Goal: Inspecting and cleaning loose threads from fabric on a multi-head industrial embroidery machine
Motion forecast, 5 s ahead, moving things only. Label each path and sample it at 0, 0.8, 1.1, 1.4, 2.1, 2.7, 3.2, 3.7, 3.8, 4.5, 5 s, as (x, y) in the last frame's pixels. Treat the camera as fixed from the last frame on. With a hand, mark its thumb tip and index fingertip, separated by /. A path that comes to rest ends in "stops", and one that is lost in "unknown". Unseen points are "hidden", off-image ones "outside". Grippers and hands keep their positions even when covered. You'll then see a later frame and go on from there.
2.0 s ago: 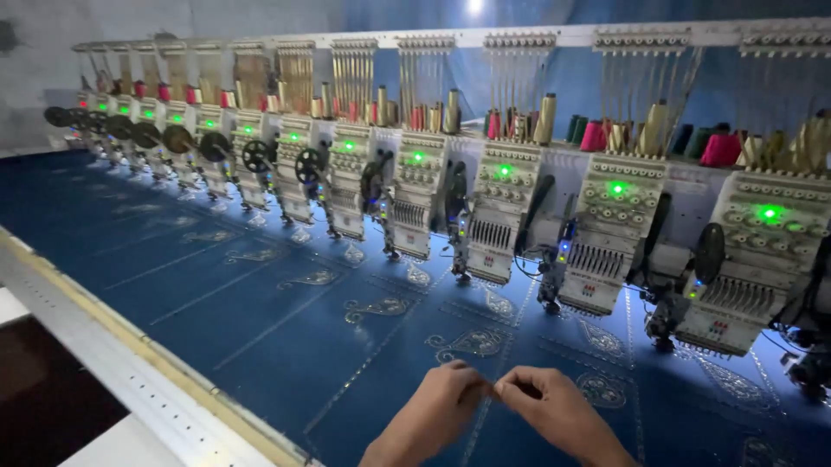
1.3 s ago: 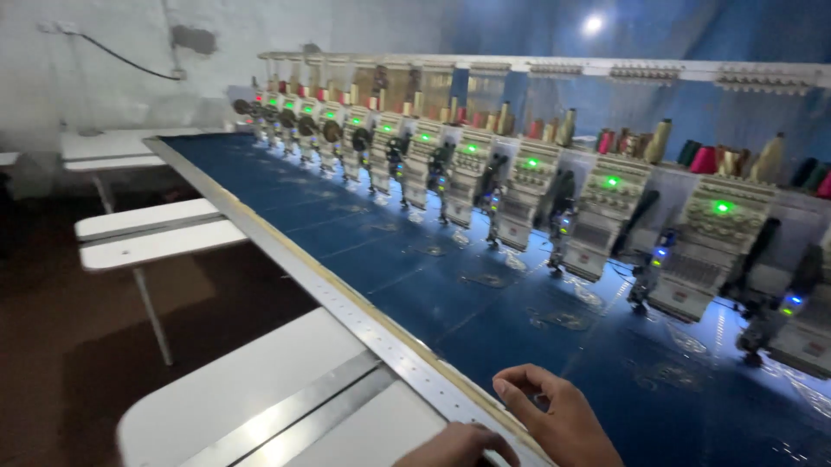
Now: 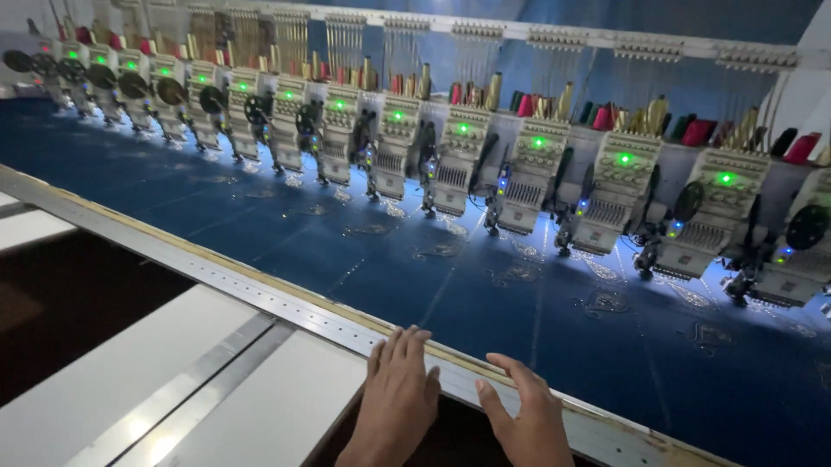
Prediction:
left hand: (434, 370)/(427, 336) (383, 294)/(382, 281) (328, 285)/(335, 278) (311, 306)/(317, 297) (303, 293)/(300, 287) (279, 274)/(271, 272) (284, 281)/(276, 281) (278, 273)/(277, 276) (278, 281)/(274, 280) (278, 278)/(276, 277) (312, 284)/(309, 281)
right hand: (476, 379)/(488, 358) (396, 294)/(396, 293) (361, 286)/(359, 291) (346, 290)/(344, 296) (332, 288)/(335, 294) (327, 292)/(328, 296) (335, 282)/(336, 287) (320, 278)/(319, 284) (320, 279)/(319, 284) (321, 279)/(321, 284) (352, 281)/(350, 289)

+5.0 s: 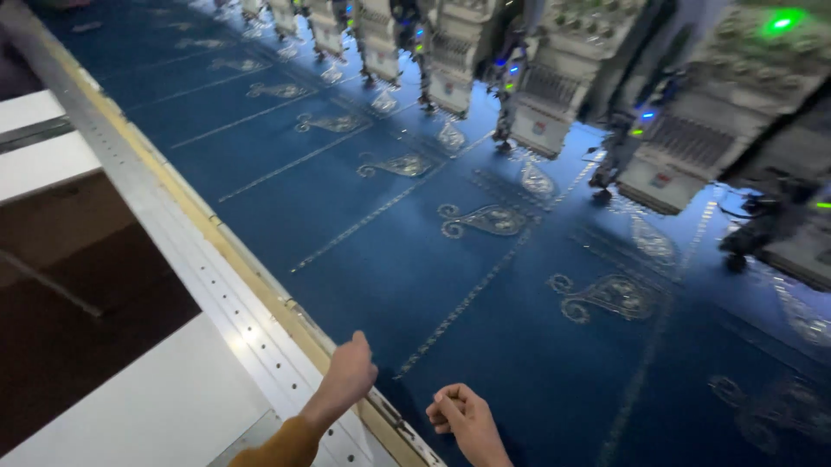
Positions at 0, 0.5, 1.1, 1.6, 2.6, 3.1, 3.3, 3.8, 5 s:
left hand: (368, 364)/(367, 348) (567, 448)/(567, 456) (684, 427)/(680, 431) (790, 401)/(785, 405) (801, 394)/(807, 405) (773, 400)/(778, 405) (782, 379)/(776, 385) (796, 375)/(794, 384) (794, 373)/(792, 380)
right hand: (438, 385)/(434, 399) (566, 434)/(557, 438) (707, 463)/(729, 449) outside outside outside outside outside outside

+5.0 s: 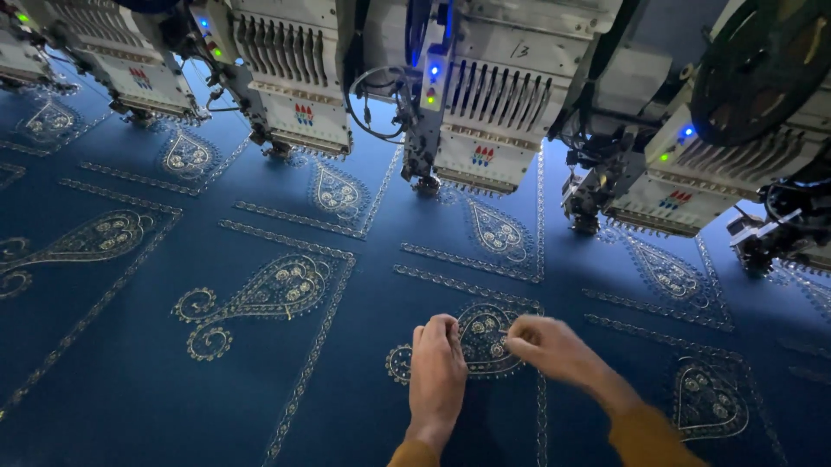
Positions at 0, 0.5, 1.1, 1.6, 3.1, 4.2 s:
thin loose gold thread: (508, 337) (508, 318) (497, 345) (504, 330) (508, 332) (511, 334)
right hand: (510, 341)/(514, 351) (515, 342)/(515, 341) (504, 336)/(513, 356) (509, 334)/(506, 332) (518, 342)/(509, 329) (510, 337)/(514, 334)

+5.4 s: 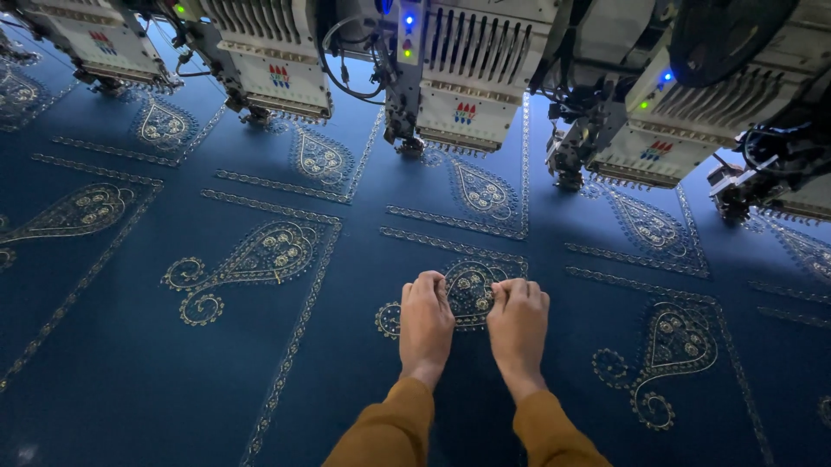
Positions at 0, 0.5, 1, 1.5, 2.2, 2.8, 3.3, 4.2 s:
thin loose gold thread: (493, 287) (508, 282) (485, 295) (476, 279) (499, 296) (484, 289) (492, 270) (484, 272)
right hand: (496, 287)/(497, 293) (514, 282)/(511, 284) (476, 301)/(493, 304) (479, 281)/(477, 286) (500, 293)/(493, 294) (488, 294)/(492, 301) (497, 265)/(495, 288) (490, 277)/(484, 280)

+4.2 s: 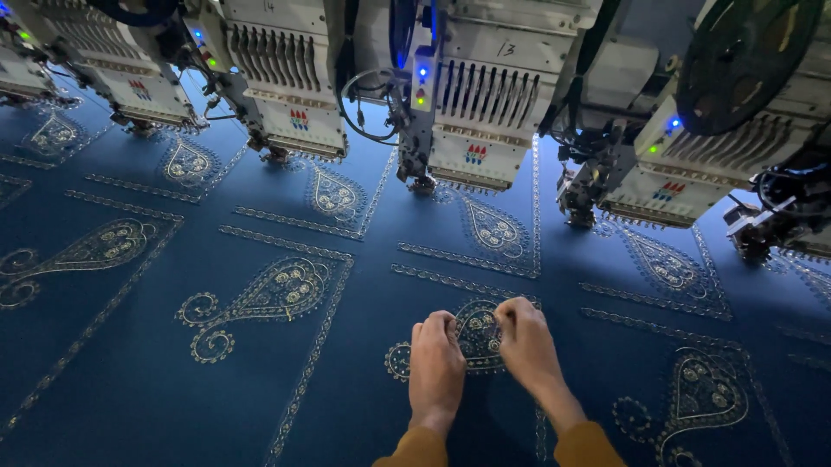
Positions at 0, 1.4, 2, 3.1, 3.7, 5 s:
thin loose gold thread: (496, 313) (494, 308) (525, 372) (491, 324) (501, 375) hidden
left hand: (449, 321)/(458, 324) (448, 322)/(457, 326) (451, 323)/(457, 325) (450, 323)/(457, 326) (448, 325)/(458, 333) (404, 420)/(408, 421)
right hand: (502, 317)/(496, 320) (495, 321)/(494, 318) (524, 377)/(528, 370) (494, 325)/(491, 328) (510, 374)/(503, 372) (487, 433)/(498, 411)

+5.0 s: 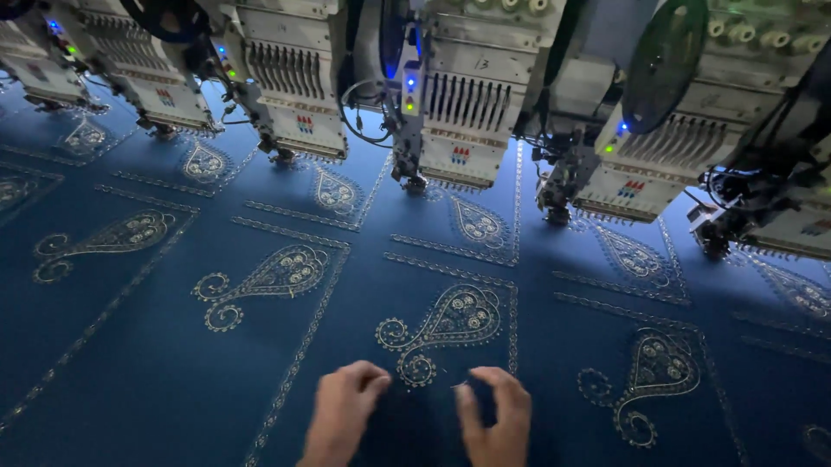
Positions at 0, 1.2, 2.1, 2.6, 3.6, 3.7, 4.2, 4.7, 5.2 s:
left hand: (392, 379)/(395, 382) (449, 438)/(403, 371) (461, 383)/(412, 325) (426, 358)/(376, 311) (350, 349)/(350, 328) (356, 347)/(356, 323) (378, 333)/(379, 312) (385, 308)/(390, 303) (377, 337)/(381, 320)
right hand: (463, 390)/(474, 374) (521, 391)/(529, 364) (503, 391)/(514, 363) (501, 391)/(512, 364) (498, 390)/(510, 364) (499, 392)/(510, 365) (499, 391)/(507, 371) stops

